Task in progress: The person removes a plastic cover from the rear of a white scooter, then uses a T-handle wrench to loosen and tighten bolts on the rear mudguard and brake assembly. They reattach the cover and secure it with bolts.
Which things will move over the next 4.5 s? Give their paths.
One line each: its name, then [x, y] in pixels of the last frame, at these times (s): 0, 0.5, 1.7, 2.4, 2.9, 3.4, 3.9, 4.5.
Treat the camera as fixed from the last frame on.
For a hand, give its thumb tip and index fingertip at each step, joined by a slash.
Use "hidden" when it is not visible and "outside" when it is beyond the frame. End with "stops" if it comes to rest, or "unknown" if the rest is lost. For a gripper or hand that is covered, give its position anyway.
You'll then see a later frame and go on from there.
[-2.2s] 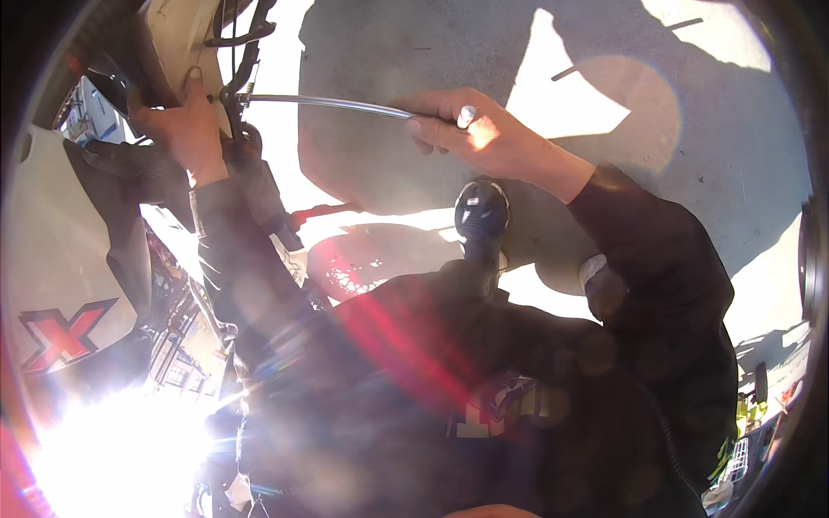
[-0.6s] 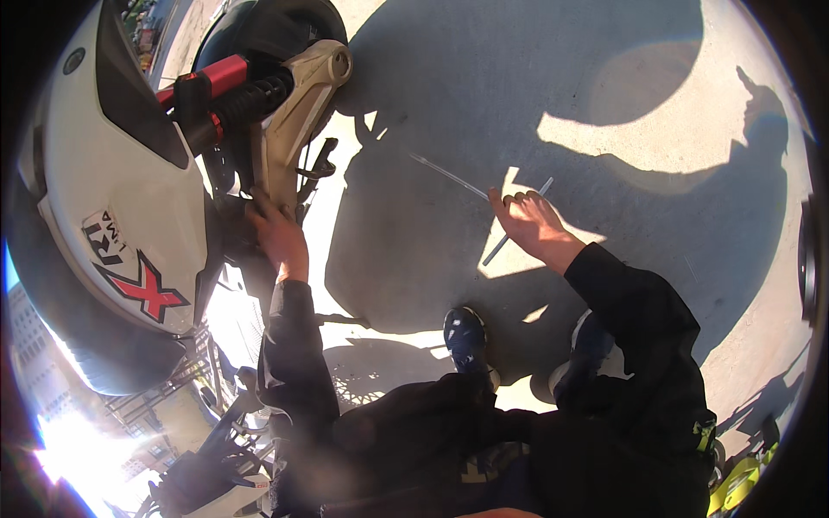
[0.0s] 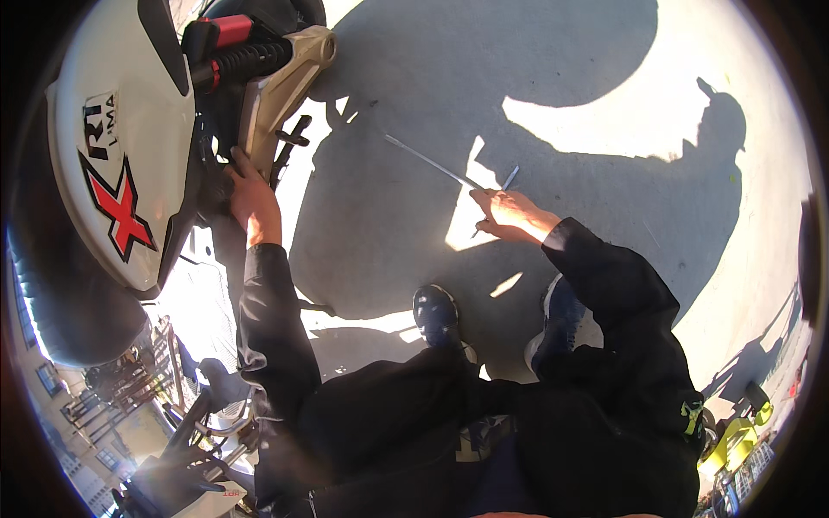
beige plastic swingarm cover: [276, 101] [298, 116] [281, 111] stops
white scooter with black seat: [136, 233] [136, 233] [136, 233] [136, 233] [136, 233] [136, 233] [136, 233] [122, 271]
right hand: [480, 222]/[481, 200] [481, 194]/[478, 166] unknown

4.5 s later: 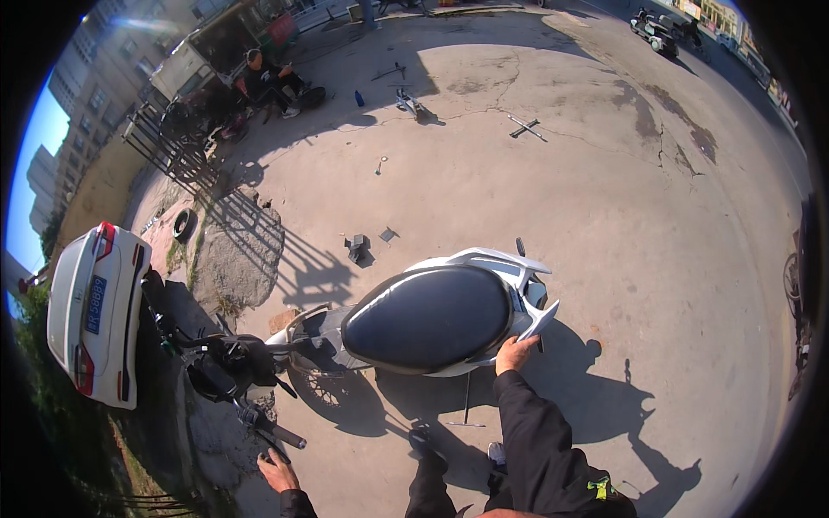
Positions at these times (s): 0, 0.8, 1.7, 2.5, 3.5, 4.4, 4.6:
left hand: [274, 447]/[263, 450] [255, 445]/[252, 451] [200, 400]/[194, 410] stops
right hand: [516, 336]/[537, 331] [535, 333]/[549, 333] [528, 296]/[548, 296] [529, 295]/[536, 299] [525, 294]/[541, 293] [524, 302]/[541, 302] [523, 301]/[542, 300]

